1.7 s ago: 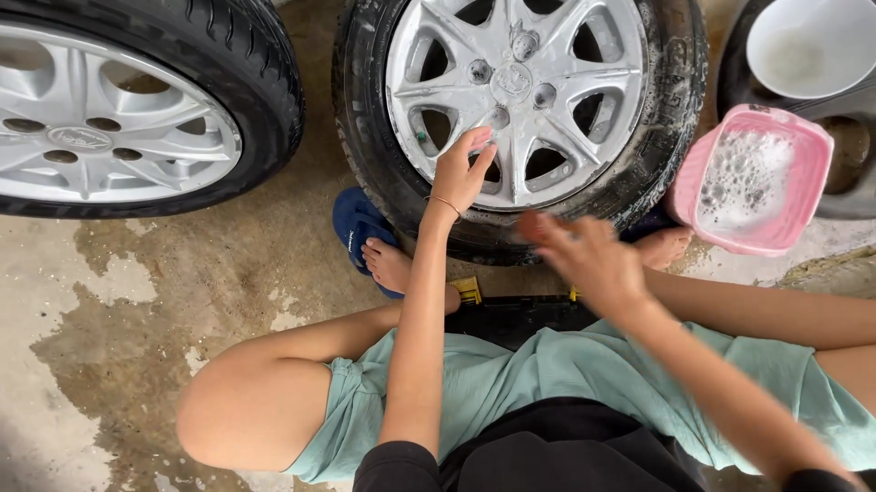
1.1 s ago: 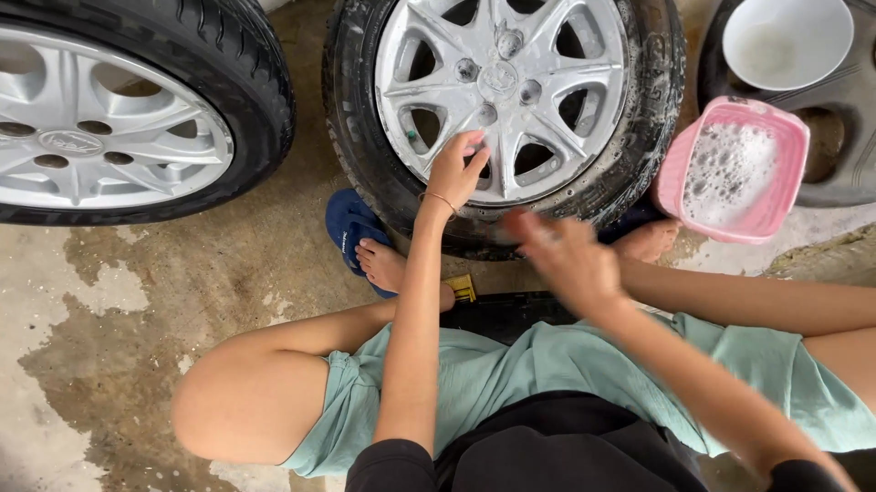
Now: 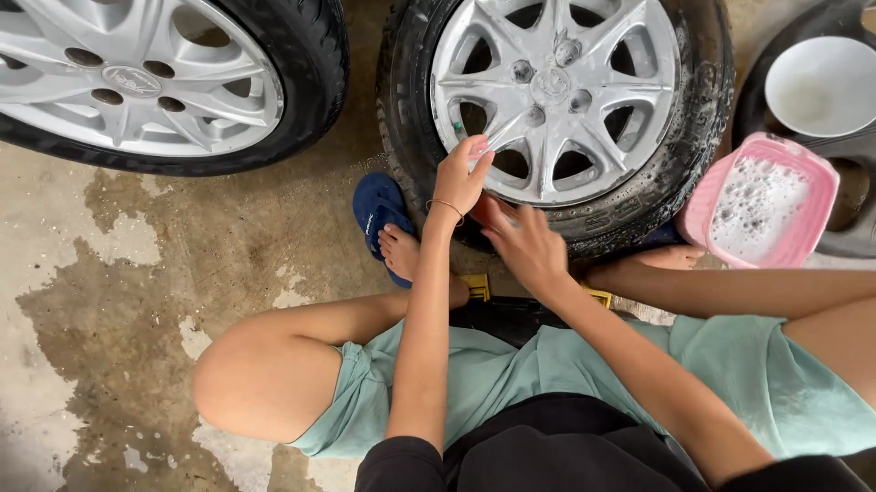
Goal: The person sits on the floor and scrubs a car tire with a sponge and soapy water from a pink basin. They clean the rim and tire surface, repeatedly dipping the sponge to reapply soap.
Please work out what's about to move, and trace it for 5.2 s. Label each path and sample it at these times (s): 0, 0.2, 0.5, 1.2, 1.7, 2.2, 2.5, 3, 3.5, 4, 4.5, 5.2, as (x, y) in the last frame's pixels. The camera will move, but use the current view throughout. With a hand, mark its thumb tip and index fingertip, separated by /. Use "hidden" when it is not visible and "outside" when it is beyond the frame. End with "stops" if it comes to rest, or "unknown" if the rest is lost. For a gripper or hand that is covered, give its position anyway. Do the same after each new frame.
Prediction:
reddish-brown scrub brush: (493, 213) (502, 210) (566, 231) (465, 200) (441, 182) (399, 150) (420, 193) (406, 166) (414, 162) (458, 208) (645, 203) (702, 213)
left hand: (494, 152)/(487, 137) (476, 151)/(471, 134) (427, 146)/(409, 125) (406, 177)/(398, 142) (401, 179)/(400, 142) (400, 179)/(396, 141) (406, 195)/(403, 156) (407, 195)/(406, 157) (403, 191)/(401, 153) (397, 173)/(392, 143) (527, 140)/(539, 109) (666, 215)/(696, 186)
right hand: (487, 234)/(491, 204) (501, 226)/(496, 195) (562, 248)/(562, 216) (461, 221)/(468, 187) (436, 203)/(441, 168) (391, 170)/(402, 138) (415, 216)/(428, 184) (400, 185)/(408, 148) (414, 182)/(414, 146) (457, 231)/(462, 197) (639, 230)/(650, 197) (680, 217)/(690, 217)

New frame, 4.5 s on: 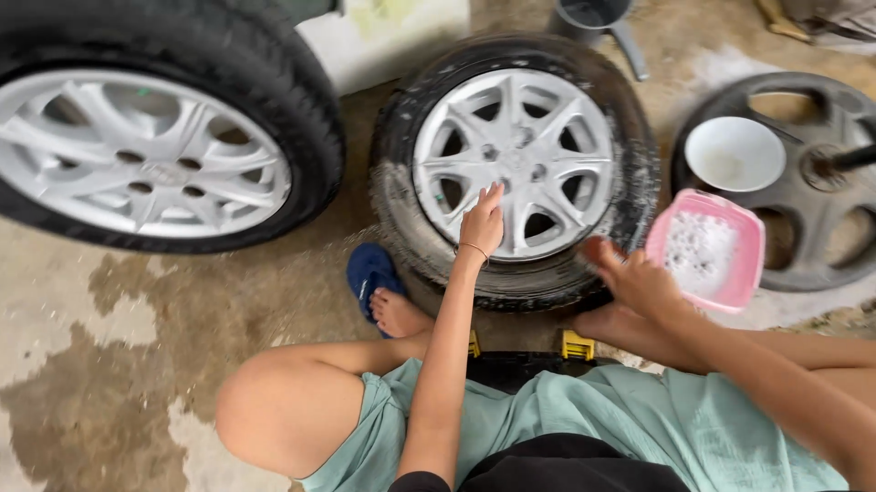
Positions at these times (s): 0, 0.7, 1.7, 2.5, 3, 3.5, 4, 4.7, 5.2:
reddish-brown scrub brush: (601, 256) (662, 267) (626, 162) (636, 177) (644, 181) (582, 266) (520, 279) (415, 94) (409, 120)
left hand: (497, 210)/(504, 186) (624, 267)/(643, 241) (560, 225)/(559, 191) (563, 223)/(561, 189) (562, 223)/(560, 188) (533, 209)/(530, 188) (435, 215)/(431, 199) (412, 225)/(402, 208) (400, 229)/(381, 205)
right hand: (600, 280)/(604, 250) (643, 271)/(652, 272) (607, 172)/(641, 144) (625, 197)/(648, 164) (633, 198)/(637, 164) (572, 288)/(581, 257) (520, 301)/(512, 267) (406, 106)/(406, 76) (411, 132)/(393, 109)

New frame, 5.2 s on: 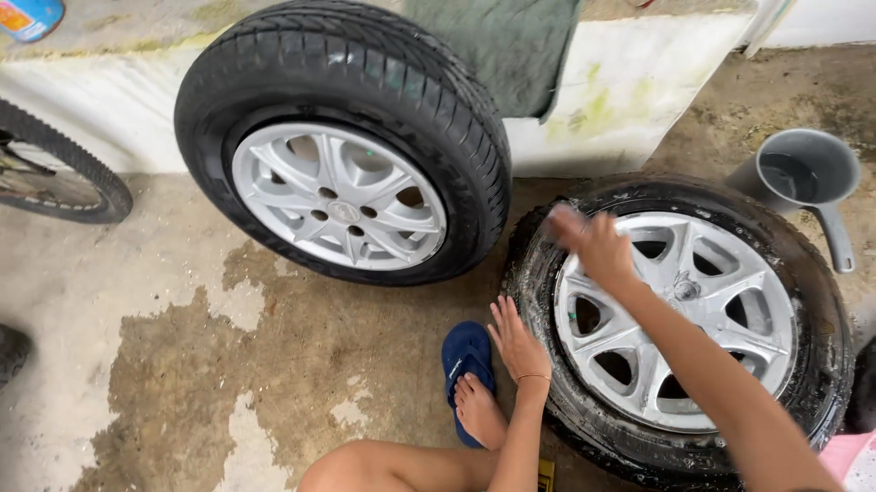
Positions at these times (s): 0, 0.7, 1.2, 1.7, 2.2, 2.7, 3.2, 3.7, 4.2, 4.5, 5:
reddish-brown scrub brush: (567, 227) (533, 269) (577, 238) (669, 203) (692, 186) (597, 195) (528, 268) (573, 376) (570, 260) (564, 331) (562, 355)
left hand: (518, 325)/(508, 296) (517, 326)/(510, 296) (518, 321)/(509, 294) (516, 322)/(510, 294) (515, 323)/(510, 294) (515, 322)/(509, 297) (500, 328)/(493, 308) (469, 334)/(463, 314) (489, 338)/(480, 312) (501, 333)/(493, 306) (506, 334)/(499, 306)
right hand: (563, 238)/(555, 213) (530, 292)/(515, 263) (592, 240)/(569, 223) (653, 218)/(661, 191) (677, 196)/(695, 165) (588, 225)/(576, 195) (527, 277)/(512, 256) (573, 402)/(559, 361) (549, 272)/(571, 242) (555, 349)/(558, 314) (552, 379)/(555, 337)

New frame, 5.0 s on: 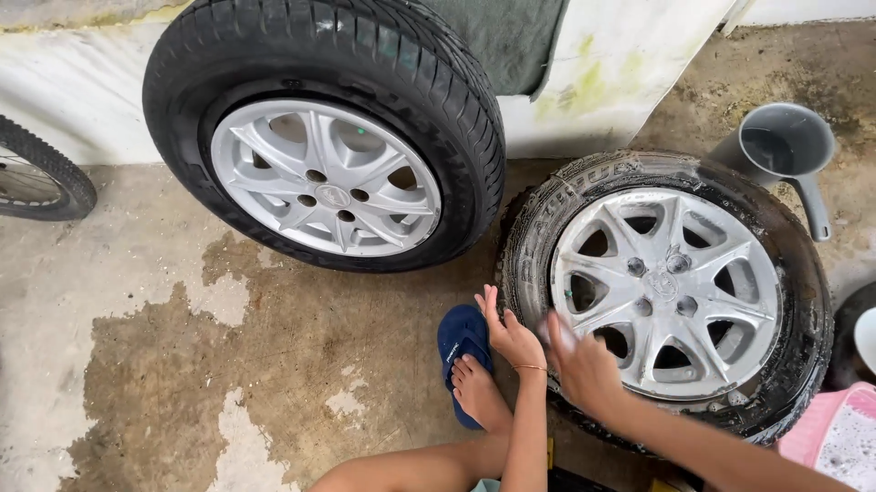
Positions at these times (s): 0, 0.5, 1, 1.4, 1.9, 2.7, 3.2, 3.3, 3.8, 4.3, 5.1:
reddish-brown scrub brush: (558, 333) (577, 197) (546, 262) (551, 320) (517, 211) (549, 296) (658, 415) (600, 394) (807, 399) (811, 415) (781, 431)
left hand: (504, 316)/(496, 287) (501, 316)/(488, 287) (499, 311)/(488, 283) (492, 312)/(478, 286) (476, 321)/(458, 296) (502, 316)/(488, 287) (569, 305)/(565, 274) (586, 306)/(585, 276) (657, 327)/(669, 305) (689, 362)/(706, 347) (717, 422)/(714, 369)
right hand: (550, 357)/(552, 316) (561, 206)/(586, 183) (539, 257)/(551, 226) (535, 337)/(537, 299) (505, 225)/(520, 197) (538, 309)/(551, 278) (634, 432)/(643, 394) (583, 408)/(592, 377) (792, 409)/(805, 374) (781, 420)/(811, 382) (785, 421)/(777, 423)

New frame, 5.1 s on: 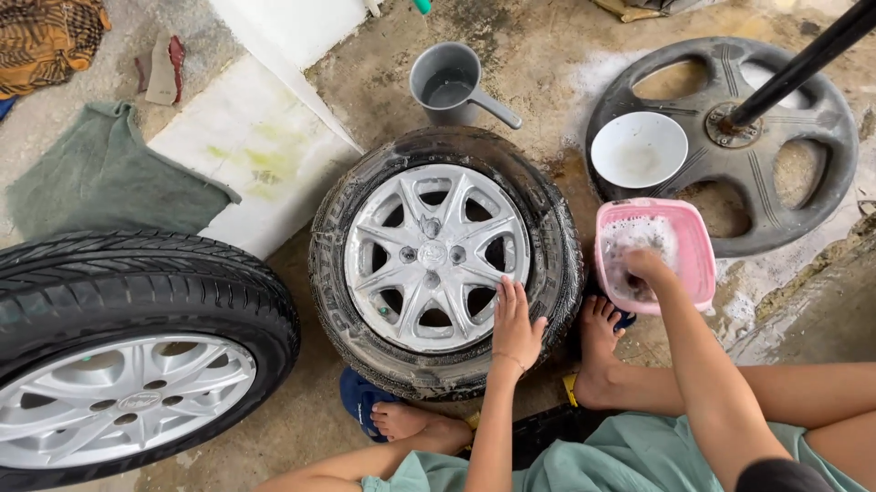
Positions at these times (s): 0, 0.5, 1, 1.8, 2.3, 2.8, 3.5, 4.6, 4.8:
reddish-brown scrub brush: (632, 265) (538, 293) (530, 321) (545, 255) (517, 356) (525, 318) (531, 339) (548, 229) (512, 173)
left hand: (545, 319)/(517, 282) (499, 293)/(480, 267) (487, 301)/(480, 268) (477, 305)/(478, 276) (477, 306)/(477, 276) (477, 307)/(481, 278) (475, 310)/(480, 282) (486, 229)/(456, 208) (474, 188)/(444, 182)
right hand: (625, 258)/(630, 259) (547, 316)/(546, 286) (525, 342)/(544, 302) (542, 271)/(550, 235) (525, 381)/(519, 339) (521, 334)/(534, 299) (532, 364)/(534, 323) (539, 246)/(552, 211) (509, 190)/(514, 154)

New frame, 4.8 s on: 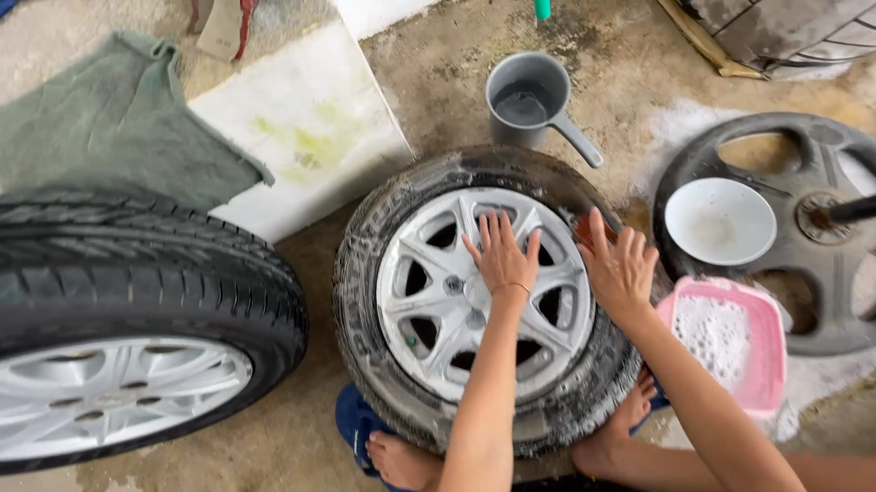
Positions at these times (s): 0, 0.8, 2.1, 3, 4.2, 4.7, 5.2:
reddish-brown scrub brush: (590, 230) (523, 165) (550, 180) (583, 231) (523, 162) (561, 153) (569, 164)
left hand: (539, 233)/(505, 217) (540, 234)/(513, 234) stops
right hand: (581, 246)/(599, 211) (512, 180)/(516, 145) (538, 191)/(552, 158) (573, 242)/(586, 207) (512, 179)/(506, 145) (549, 164)/(549, 137) (561, 173)/(557, 146)

